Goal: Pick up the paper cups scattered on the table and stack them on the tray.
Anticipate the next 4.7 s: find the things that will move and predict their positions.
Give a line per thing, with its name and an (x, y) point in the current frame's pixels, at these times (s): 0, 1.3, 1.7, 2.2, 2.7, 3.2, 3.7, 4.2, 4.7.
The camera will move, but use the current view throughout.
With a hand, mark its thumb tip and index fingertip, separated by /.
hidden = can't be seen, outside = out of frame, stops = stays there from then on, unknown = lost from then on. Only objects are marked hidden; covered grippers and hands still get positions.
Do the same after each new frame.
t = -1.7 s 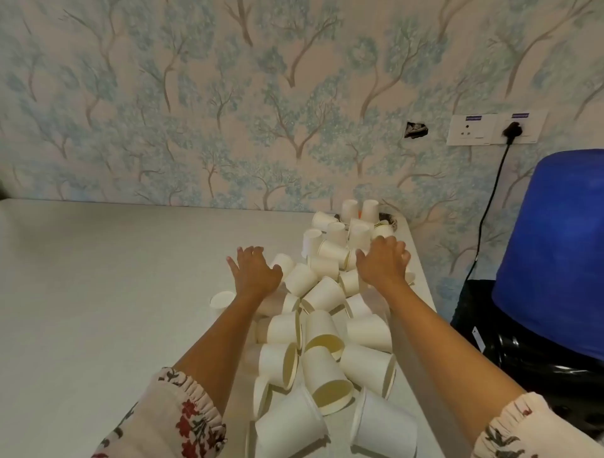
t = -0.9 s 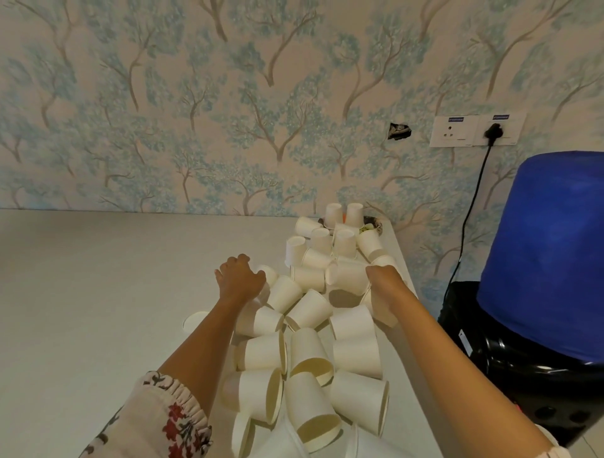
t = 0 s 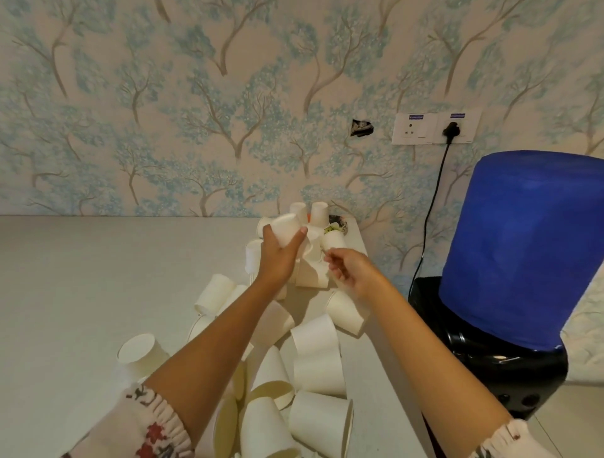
white paper cup: (287, 229) (276, 184) (270, 195) (272, 193) (300, 186) (296, 205) (293, 207) stops
white paper cup: (333, 242) (330, 198) (318, 201) (306, 210) stops
white paper cup: (263, 227) (263, 227) (263, 227) (263, 227) (263, 227) (263, 227) (263, 227) (255, 230) (292, 186)
left hand: (303, 226)/(283, 223) (279, 176)/(260, 182) (274, 186)/(253, 190) (283, 188)/(256, 187) (241, 216)/(232, 217) (231, 264)/(221, 249) (238, 268)/(221, 250) stops
right hand: (331, 250)/(327, 257) (322, 194)/(339, 184) (308, 199)/(326, 189) (286, 204)/(283, 184) (293, 188)/(307, 172) (291, 200)/(305, 186) (266, 223)/(274, 211) (253, 231)/(262, 220) (286, 182)/(302, 170)

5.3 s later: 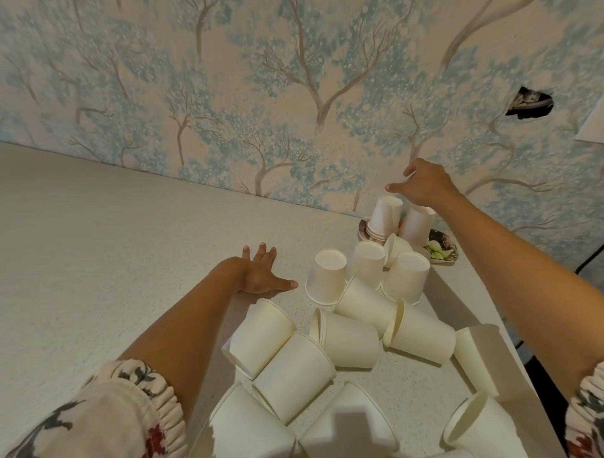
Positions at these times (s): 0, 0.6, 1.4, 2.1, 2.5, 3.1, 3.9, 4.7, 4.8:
white paper cup: (396, 248) (396, 248) (387, 258) (439, 185) (420, 217) (414, 226) stops
white paper cup: (366, 264) (366, 264) (366, 264) (366, 264) (366, 264) (366, 264) (384, 197) (387, 215) (387, 215)
right hand: (384, 186)/(407, 174) (394, 241)/(400, 238) (387, 259)/(388, 258) (430, 177)/(449, 163) (419, 193)/(439, 179) (350, 237)/(346, 220) (383, 190)/(395, 170) (378, 189)/(389, 172) (357, 189)/(367, 180)

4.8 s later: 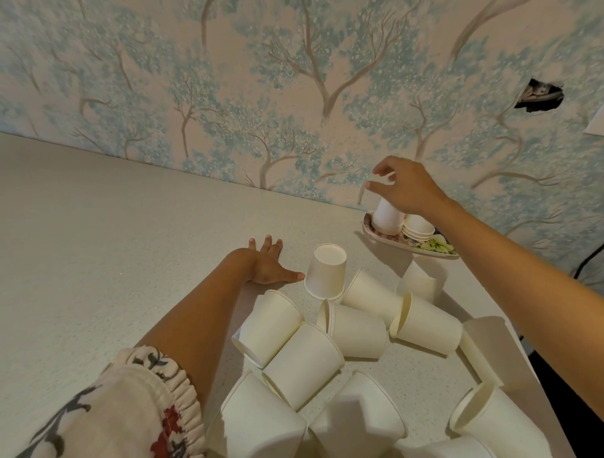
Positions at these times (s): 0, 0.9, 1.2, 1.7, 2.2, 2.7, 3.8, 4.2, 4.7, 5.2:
white paper cup: (327, 271) (341, 225) (416, 180) (428, 194) (426, 213) (436, 218) stops
white paper cup: (423, 280) (423, 280) (423, 280) (423, 280) (423, 280) (423, 280) (412, 180) (402, 183) (399, 205) (399, 205)
right hand: (364, 182)/(374, 173) (341, 210)/(350, 191) (417, 170)/(433, 152) (428, 184)/(446, 171) (429, 199)/(434, 200) (401, 208)/(420, 215) (409, 176)/(431, 156) (403, 173)/(419, 158) (407, 186)/(416, 175) (368, 265)/(374, 249)

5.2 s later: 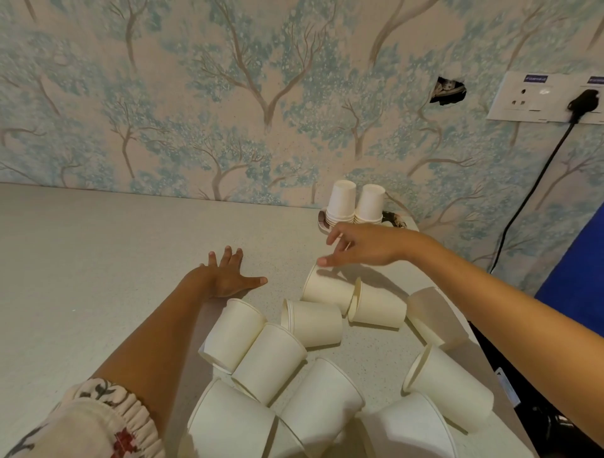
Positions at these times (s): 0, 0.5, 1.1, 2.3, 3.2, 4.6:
white paper cup: (327, 288) (322, 284) (354, 175) (342, 197) stops
white paper cup: (377, 305) (377, 305) (377, 305) (377, 305) (371, 302) (376, 186)
right hand: (319, 260)/(325, 245) (315, 289)/(320, 268) (347, 164)/(374, 155) (342, 176)/(346, 173) (369, 336)/(354, 274) (372, 178)/(391, 166)

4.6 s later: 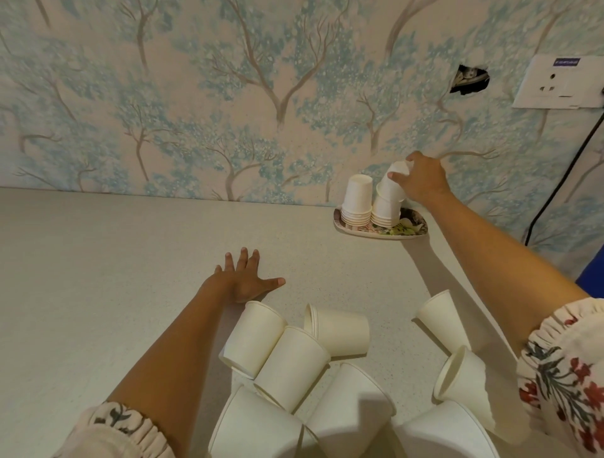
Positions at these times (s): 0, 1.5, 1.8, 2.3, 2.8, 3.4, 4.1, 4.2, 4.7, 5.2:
white paper cup: (394, 181) (394, 196) stops
white paper cup: (338, 331) (338, 331) (351, 325) (351, 279) (357, 215) (359, 157) (360, 179) (361, 189) stops
white paper cup: (445, 320) (445, 320) (443, 311) (444, 295) (405, 277) (400, 268) (400, 268) (401, 265) (411, 226) (401, 173)
left hand: (281, 281)/(256, 251) (332, 276)/(317, 273) (384, 349)/(364, 299) (376, 260)/(348, 241) (363, 191)/(325, 185) (369, 148)/(343, 141) (370, 165)/(347, 156) (369, 171)/(347, 161) (340, 206)/(314, 209) (348, 221)/(323, 225)
right hand: (389, 173)/(409, 161) (417, 307)/(440, 272) (423, 328)/(436, 286) (426, 285)/(450, 267) (405, 270)/(402, 267) (396, 265)/(395, 256) (402, 264)/(395, 255) (403, 262)/(395, 252) (411, 217)/(430, 217) (396, 166)/(420, 154)

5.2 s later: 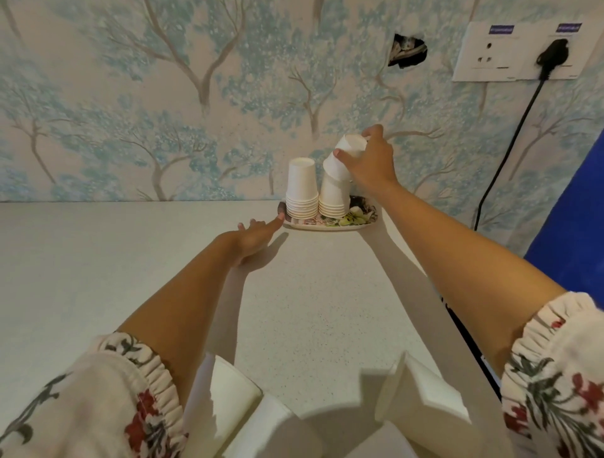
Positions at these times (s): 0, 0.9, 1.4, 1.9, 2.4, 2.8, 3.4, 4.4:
white paper cup: (343, 158) (336, 180) (336, 180) (336, 180) (336, 180) (336, 180) (336, 180) hidden
white paper cup: (425, 401) (425, 401) (425, 401) (421, 403) (383, 304) (367, 207) (343, 145) (334, 167)
left hand: (287, 214)/(264, 221) (292, 236)/(271, 233) (305, 281)/(276, 252) (308, 298)/(278, 256) (307, 299)/(279, 256) (307, 299)/(279, 254) (308, 298)/(281, 248) (309, 299)/(278, 252)
right hand: (336, 150)/(362, 135) (364, 181)/(368, 181) (372, 312)/(362, 287) (428, 450)/(380, 336) (379, 304)/(374, 276) (366, 199)/(367, 207) (335, 139)/(364, 125) (321, 321)/(324, 301)

